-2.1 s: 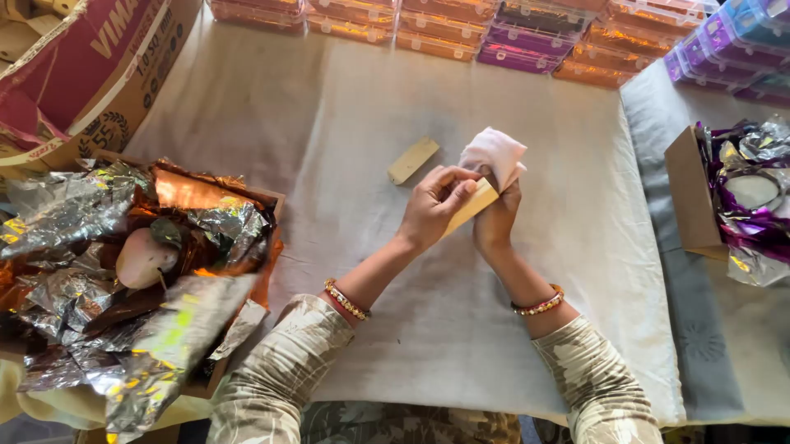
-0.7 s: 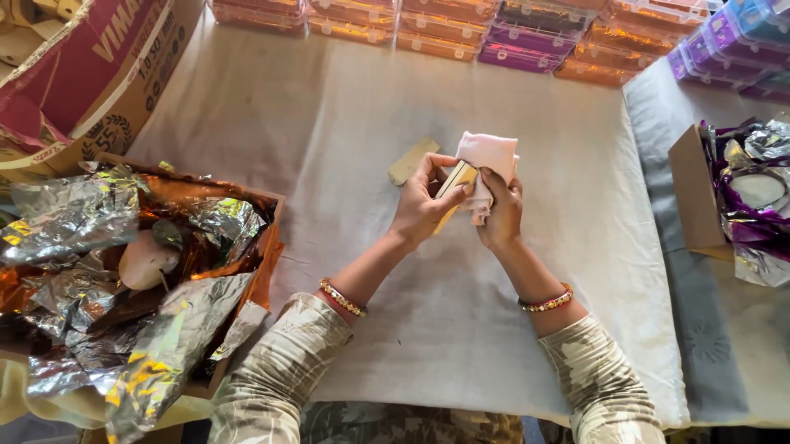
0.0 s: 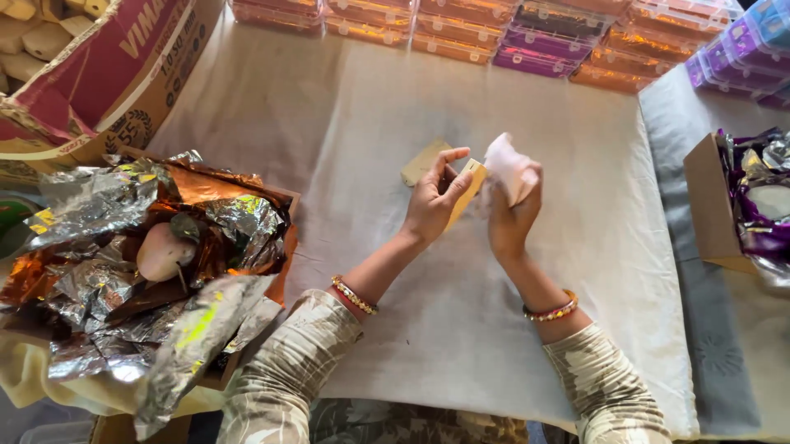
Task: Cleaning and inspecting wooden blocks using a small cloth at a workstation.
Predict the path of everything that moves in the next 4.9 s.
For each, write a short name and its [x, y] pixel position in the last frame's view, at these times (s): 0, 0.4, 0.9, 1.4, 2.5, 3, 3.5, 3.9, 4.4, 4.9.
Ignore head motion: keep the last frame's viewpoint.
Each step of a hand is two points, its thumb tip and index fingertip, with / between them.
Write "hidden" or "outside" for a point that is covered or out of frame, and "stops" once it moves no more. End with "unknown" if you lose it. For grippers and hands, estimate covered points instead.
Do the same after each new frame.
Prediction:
small pale pink cloth: [511, 169] [494, 181] [445, 202] [492, 179] [486, 178] [431, 219] [518, 168] [441, 209] [492, 177] [476, 189]
grooved wooden block: [462, 192] [455, 193] [439, 179] [457, 197] [454, 187] [427, 176] [472, 185] [430, 173] [469, 216] [457, 204]
left hand: [469, 174]/[467, 154] [464, 171]/[473, 155] [434, 153]/[445, 144] [463, 171]/[471, 162] [449, 160]/[455, 146] [412, 147]/[421, 138] [464, 185]/[450, 162] [423, 160]/[432, 154] [470, 189]/[485, 185] [458, 171]/[473, 157]
right hand: [498, 178]/[511, 168] [478, 189]/[492, 175] [443, 207]/[454, 192] [481, 188]/[491, 175] [477, 185]/[476, 183] [443, 233]/[437, 215] [506, 176]/[511, 164] [455, 221]/[447, 199] [488, 184]/[492, 164] [464, 203]/[470, 182]

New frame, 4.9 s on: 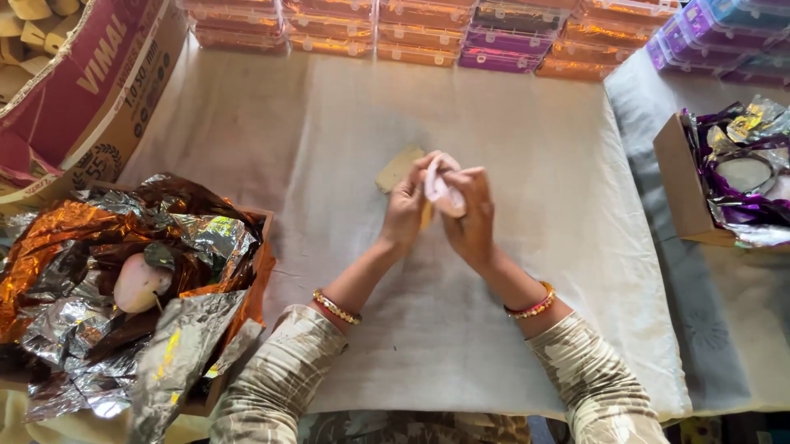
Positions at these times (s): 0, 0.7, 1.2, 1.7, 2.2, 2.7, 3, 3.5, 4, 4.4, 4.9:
small pale pink cloth: [443, 187] [433, 197] [423, 199] [456, 183] [465, 175] [419, 211] [478, 168] [477, 172] [462, 181] [444, 205] [461, 183]
grooved wooden block: [428, 203] [416, 179] [406, 215] [414, 183] [440, 202] [418, 175] [442, 198] [438, 191] [435, 180] [432, 177] [433, 199]
left hand: [426, 170]/[441, 156] [406, 160]/[422, 146] [376, 156]/[384, 155] [384, 152]/[400, 160] [458, 201]/[453, 175] [408, 162]/[418, 140] [447, 180]/[453, 159] [452, 185]/[448, 153] [444, 181]/[439, 144] [442, 180]/[434, 144] [436, 176]/[441, 158]
right hand: [433, 202]/[436, 181] [417, 212]/[426, 192] [417, 210]/[417, 190] [428, 203]/[445, 177] [462, 183]/[469, 164] [421, 224]/[414, 207] [467, 174]/[473, 161] [462, 183]/[461, 164] [444, 196]/[440, 178] [442, 203]/[437, 184] [448, 190]/[455, 179]

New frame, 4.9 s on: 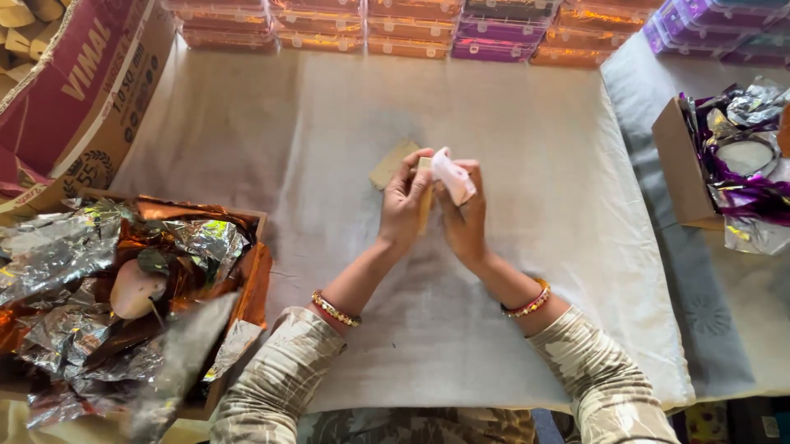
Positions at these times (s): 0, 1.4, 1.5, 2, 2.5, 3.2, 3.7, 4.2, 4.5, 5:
small pale pink cloth: [452, 176] [439, 187] [423, 192] [475, 155] [428, 161] [426, 160] [437, 151] [459, 183] [452, 194] [460, 221]
grooved wooden block: [425, 194] [414, 187] [411, 186] [417, 194] [401, 194] [373, 195] stops
left hand: [427, 171]/[430, 152] [412, 159]/[425, 141] [407, 159]/[426, 144] [435, 183]/[434, 159] [429, 169]/[412, 158] [420, 171]/[427, 164] [448, 188]/[426, 136] [430, 199]/[421, 153] [435, 202]/[441, 170] [438, 226]/[450, 170]
right hand: [439, 184]/[445, 173] [434, 194]/[444, 176] [420, 201]/[430, 190] [461, 162]/[483, 146] [422, 192]/[434, 153] [436, 178]/[430, 162] [451, 170]/[444, 161] [493, 148]/[496, 131] [452, 191]/[460, 160] [454, 220]/[438, 190]

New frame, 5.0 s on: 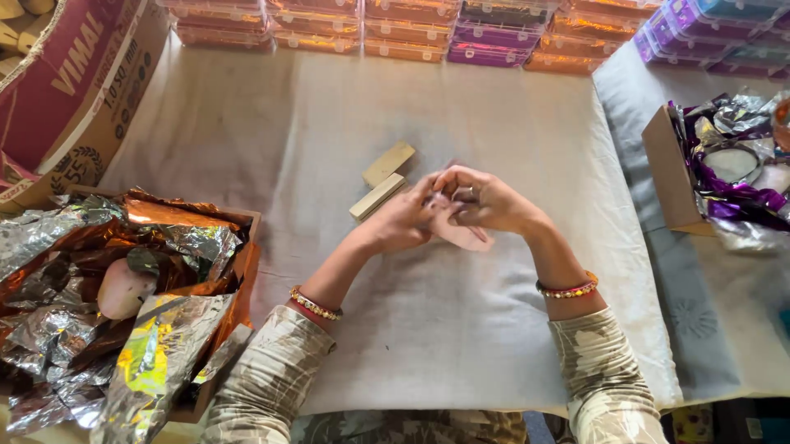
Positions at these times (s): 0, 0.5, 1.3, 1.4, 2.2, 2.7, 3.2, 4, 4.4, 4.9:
small pale pink cloth: [458, 224] [455, 214] [459, 214] [458, 217] [437, 196] [444, 168] [399, 215] [441, 186] [450, 182] [442, 184]
grooved wooden block: [377, 196] [377, 196] [377, 196] [377, 196] [389, 191] [393, 190] [393, 171] [399, 173] [437, 190] [414, 170]
left hand: [436, 230]/[448, 174] [435, 216]/[437, 181] [439, 237]/[449, 221] [434, 230]/[447, 224] [385, 182]/[372, 169] [392, 200]/[382, 188] [373, 155]/[377, 136] [397, 164]/[357, 125] [426, 178]/[428, 158] [410, 170]/[396, 140]
right hand: [452, 224]/[436, 194] [458, 226]/[450, 186] [457, 194]/[462, 182] [449, 208]/[457, 197] [449, 210]/[446, 186] [444, 184]/[450, 169] [400, 237]/[400, 216] [446, 197]/[451, 186] [443, 194]/[450, 178] [450, 196]/[450, 182]

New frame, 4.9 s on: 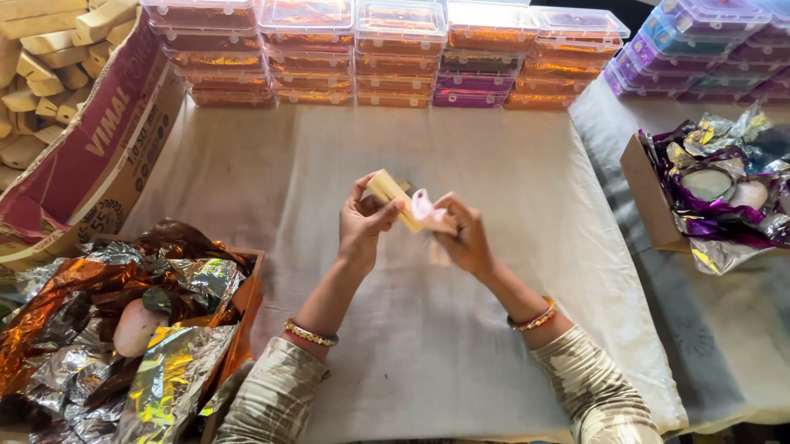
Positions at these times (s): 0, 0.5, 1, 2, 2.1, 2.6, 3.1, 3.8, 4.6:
small pale pink cloth: [430, 213] [461, 194] [427, 213] [429, 206] [445, 187] [450, 183] [411, 220] [416, 217] [436, 205]
grooved wooden block: [395, 201] [430, 233] [423, 246] [374, 246] stops
rounded wooden block: [384, 193] [384, 193] [384, 193] [381, 189] [380, 186] [423, 224] [388, 200] [374, 207] [383, 211]
left hand: [399, 202]/[385, 176] [435, 225]/[439, 214] [423, 224]/[436, 221] [378, 199]/[372, 184] [386, 190]/[369, 185] [430, 213]/[439, 210] [392, 192]/[398, 175] [394, 187]/[390, 174] [420, 211]/[411, 180]
right hand: [438, 224]/[437, 210] [460, 203]/[467, 195] [418, 239]/[424, 223] [432, 212]/[431, 195] [445, 197]/[444, 186] [449, 198]/[448, 185] [412, 235]/[414, 217] [415, 225]/[417, 213] [440, 214]/[436, 203]

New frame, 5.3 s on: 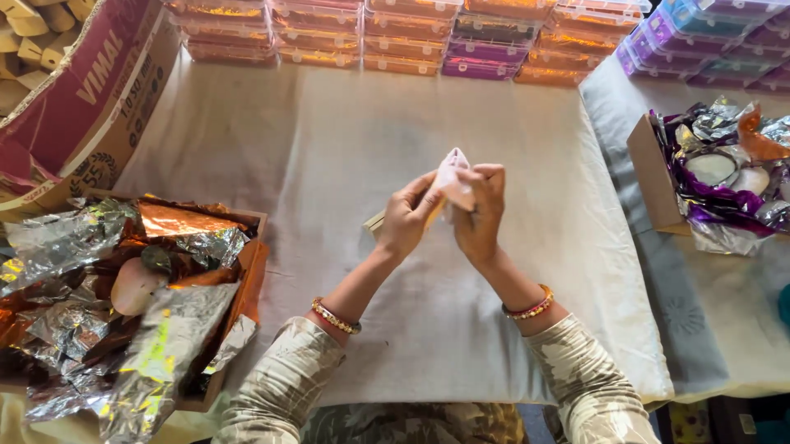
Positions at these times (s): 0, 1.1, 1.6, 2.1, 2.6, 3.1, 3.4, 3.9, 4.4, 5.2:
small pale pink cloth: [454, 179] [475, 170] [456, 182] [410, 215] [456, 176] [420, 202] [419, 208] [480, 172] [457, 184] [459, 182]
rounded wooden block: [434, 207] [443, 206] [434, 193] [416, 176] [433, 192] [394, 179] [392, 180] [436, 190] [432, 190] [430, 197]
left hand: [439, 189]/[445, 171] [436, 190]/[452, 179] [436, 188]/[436, 162] [408, 172]/[416, 153] [441, 189]/[435, 177] [384, 160]/[393, 156] [384, 169]/[381, 144] [434, 189]/[413, 173] [445, 195]/[446, 167] [421, 180]/[434, 158]
right hand: [453, 188]/[457, 174] [471, 175]/[476, 152] [447, 195]/[469, 184] [407, 228]/[414, 216] [461, 182]/[457, 170] [414, 212]/[423, 204] [400, 223]/[421, 199] [477, 175]/[490, 171] [462, 192]/[462, 180] [447, 195]/[461, 176]

